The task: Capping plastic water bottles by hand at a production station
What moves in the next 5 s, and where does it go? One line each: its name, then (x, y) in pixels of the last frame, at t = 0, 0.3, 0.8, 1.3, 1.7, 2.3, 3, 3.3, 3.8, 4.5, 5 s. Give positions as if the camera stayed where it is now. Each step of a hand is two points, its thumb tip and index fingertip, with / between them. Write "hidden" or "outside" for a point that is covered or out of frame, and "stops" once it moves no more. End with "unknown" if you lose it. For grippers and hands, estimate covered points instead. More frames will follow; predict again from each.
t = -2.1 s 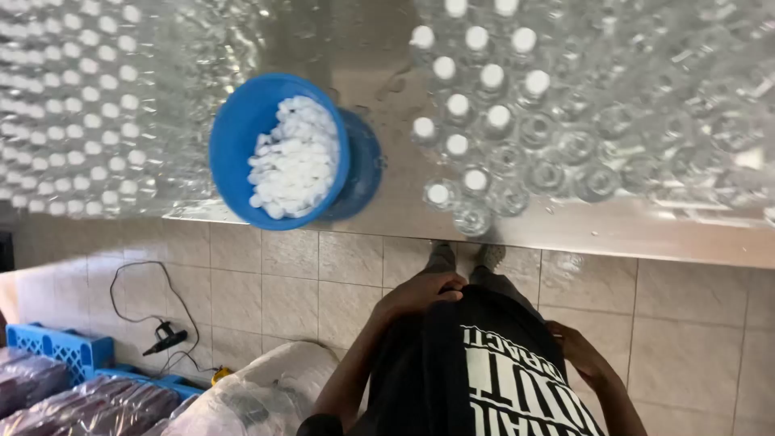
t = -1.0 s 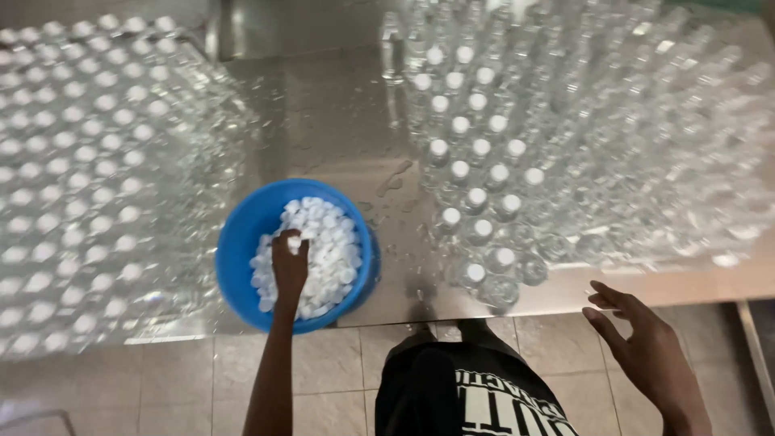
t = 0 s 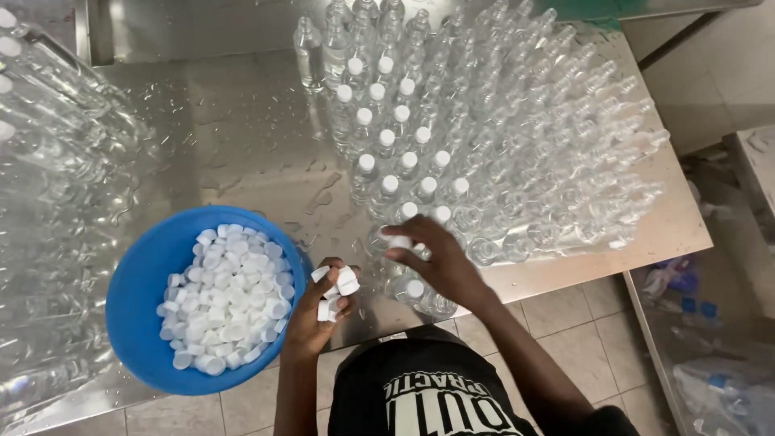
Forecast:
handful of white caps: (335, 289) (338, 277) (385, 279) (427, 274) (417, 273) (422, 276) (444, 274) (415, 277) (422, 284) (450, 302) (441, 303)
white bottle cap: (400, 242) (465, 240) (461, 240) (444, 254) (478, 226) (470, 217) stops
white bottle cap: hidden hidden hidden hidden hidden hidden (489, 258) (476, 272) stops
white bottle cap: hidden hidden hidden hidden hidden hidden hidden hidden hidden (463, 295) (496, 245)
left hand: (336, 269)/(343, 267) (336, 256)/(343, 253) (385, 256)/(390, 256) (423, 250)/(427, 252) (413, 251)/(415, 253) (421, 255)/(423, 258) (454, 253)/(451, 255) (428, 255)/(424, 259) (438, 264)/(433, 266) (468, 307)/(466, 295) (453, 283)/(452, 254)
right hand: (388, 257)/(384, 232) (450, 254)/(455, 232) (460, 242)/(456, 237) (444, 280)/(440, 250) (480, 226)/(471, 215) (470, 210)/(463, 210) (483, 273)/(477, 250) (471, 284)/(469, 264) (472, 271)/(467, 266) (459, 308)/(456, 288) (495, 246)/(486, 238)

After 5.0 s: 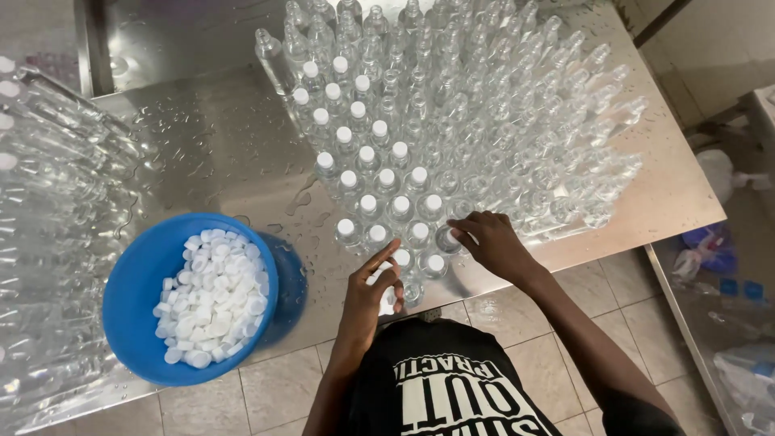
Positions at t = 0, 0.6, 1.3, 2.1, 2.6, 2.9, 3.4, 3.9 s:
handful of white caps: (386, 291) (422, 278) (421, 283) (440, 277) (450, 280) (454, 284) (465, 277) (474, 258)
white bottle cap: (457, 231) (471, 218) (468, 212) (474, 209) stops
white bottle cap: hidden hidden hidden (444, 238) (482, 235) (480, 234) (477, 237) hidden
left hand: (395, 271)/(399, 243) (436, 251)/(431, 236) (413, 243)/(423, 264) (441, 250)/(442, 239) (449, 258)/(460, 241) (451, 260)/(460, 237) (474, 259)/(474, 243) (496, 243)/(484, 230)
right hand: (454, 233)/(449, 226) (465, 226)/(462, 220) (464, 212)/(457, 205) (458, 247)/(452, 233) (497, 230)/(491, 227) (494, 229)/(488, 226) (487, 231)/(483, 227) (490, 250)/(481, 230)

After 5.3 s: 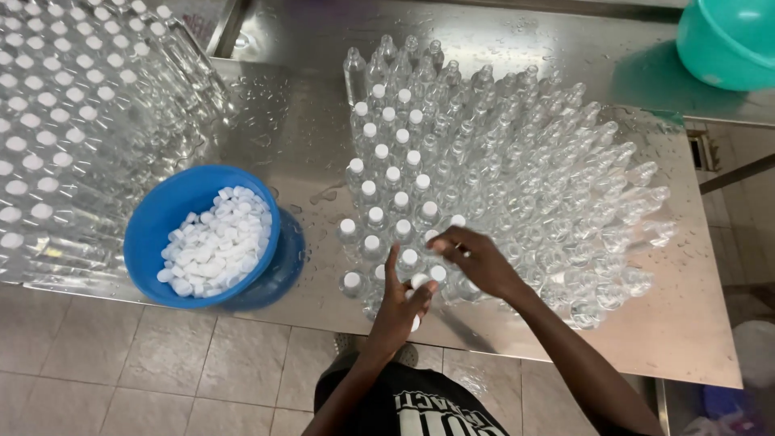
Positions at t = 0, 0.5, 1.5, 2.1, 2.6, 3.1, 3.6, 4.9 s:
handful of white caps: (414, 317) (384, 311) (364, 294) (338, 250) (323, 234) (298, 250) (321, 242) hidden
white bottle cap: (436, 247) (451, 184) (455, 193) stops
white bottle cap: hidden hidden hidden (328, 253) (449, 159) (446, 166) (444, 165) (435, 141)
left hand: (431, 284)/(394, 245) (388, 270)/(408, 265) (354, 257)/(363, 263) (330, 223)/(345, 225) (325, 232)/(333, 226) (296, 246)/(305, 238) (321, 235)/(329, 232) (372, 191)/(372, 177)
right hand: (439, 245)/(429, 248) (446, 185)/(449, 185) (427, 219)/(420, 216) (332, 255)/(323, 249) (443, 157)/(439, 153) (446, 163)/(441, 162) (451, 166)/(440, 158) (384, 196)/(374, 180)

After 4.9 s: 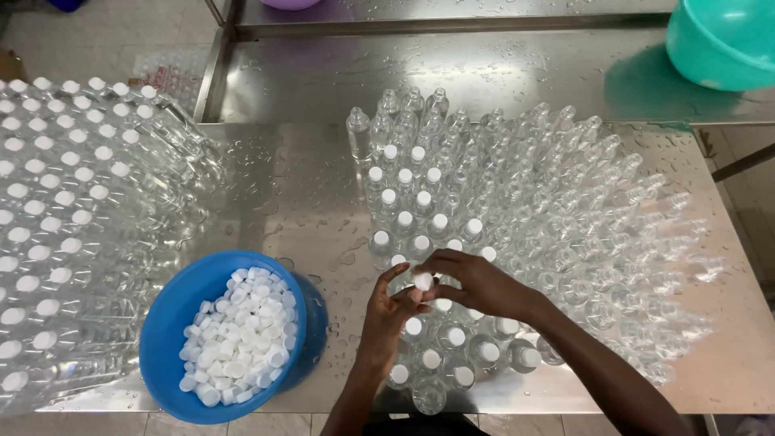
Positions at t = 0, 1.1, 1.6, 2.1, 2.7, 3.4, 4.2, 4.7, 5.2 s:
blue plastic bowl of caps: (224, 338) (230, 332) outside outside outside stops
clear capped water bottle: hidden hidden hidden (352, 323) (314, 356) (272, 380) (207, 378) (45, 413) (41, 413)
left hand: (419, 293)/(407, 264) (224, 405)/(227, 386) outside outside (295, 407)/(299, 329) (244, 425)/(280, 364) (217, 394)/(192, 368) (83, 392)/(26, 425) (176, 394)/(129, 400)

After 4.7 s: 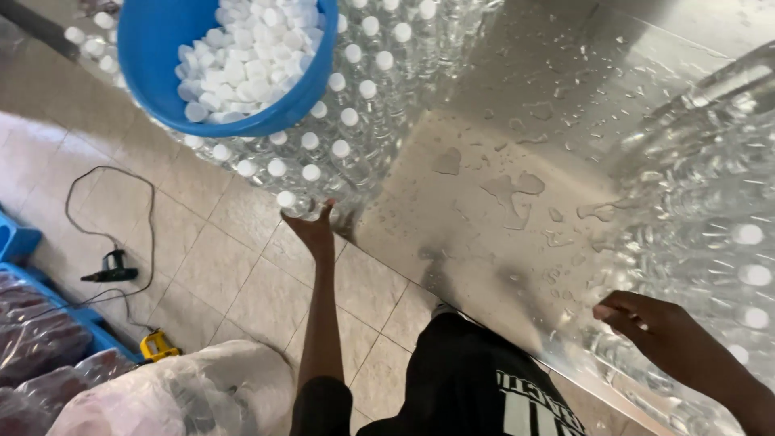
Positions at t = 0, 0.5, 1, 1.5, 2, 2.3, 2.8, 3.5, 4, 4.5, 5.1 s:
clear capped water bottle: hidden (691, 242) (583, 276) (530, 281) (569, 307) (586, 323) (553, 314) (436, 128) hidden hidden hidden
clear capped water bottle: hidden hidden hidden hidden hidden hidden hidden hidden (686, 110) (650, 145) (553, 201)
left hand: (330, 201)/(283, 202) (401, 248)/(372, 233) (584, 325)/(583, 241) (551, 301)/(539, 280) (590, 341)/(578, 301) (600, 367)/(596, 319) (562, 339)/(575, 319) (442, 131)/(432, 134) (424, 124)/(433, 115) (571, 215)/(580, 168) (508, 261)/(533, 233)
right hand: (603, 317)/(595, 321) (730, 229)/(751, 223) (612, 281)/(619, 256) (607, 273)/(599, 256) (623, 283)/(608, 266) (636, 294)/(646, 308) (632, 289)/(621, 302) (430, 98)/(444, 90) (657, 116)/(676, 108) (653, 171)/(679, 158) (571, 276)/(574, 280)

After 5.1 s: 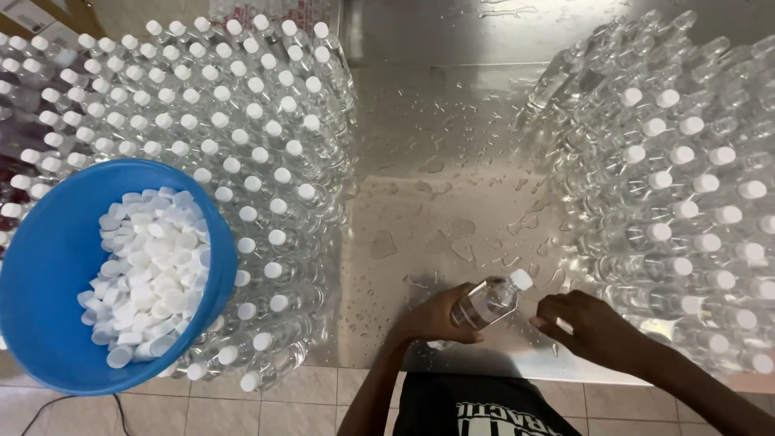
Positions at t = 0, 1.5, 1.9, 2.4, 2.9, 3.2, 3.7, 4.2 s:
clear capped water bottle: (482, 306) (499, 243) (392, 83) (362, 70) (362, 55) stops
clear capped water bottle: hidden hidden hidden hidden (591, 128) (509, 204) (449, 285) (460, 290)
left hand: (479, 344)/(488, 295) (488, 273)/(511, 254) (413, 99)/(381, 79) (378, 77)/(360, 93) (443, 132)/(427, 117) (510, 242)/(509, 181) (468, 289)/(465, 275) (463, 319)/(477, 281)
right hand: (538, 324)/(543, 324) (558, 274)/(561, 304) (596, 272)/(588, 297) (617, 244)/(618, 247) (593, 108)/(610, 99) (519, 189)/(529, 180) (522, 258)/(519, 246) (506, 261)/(504, 261)

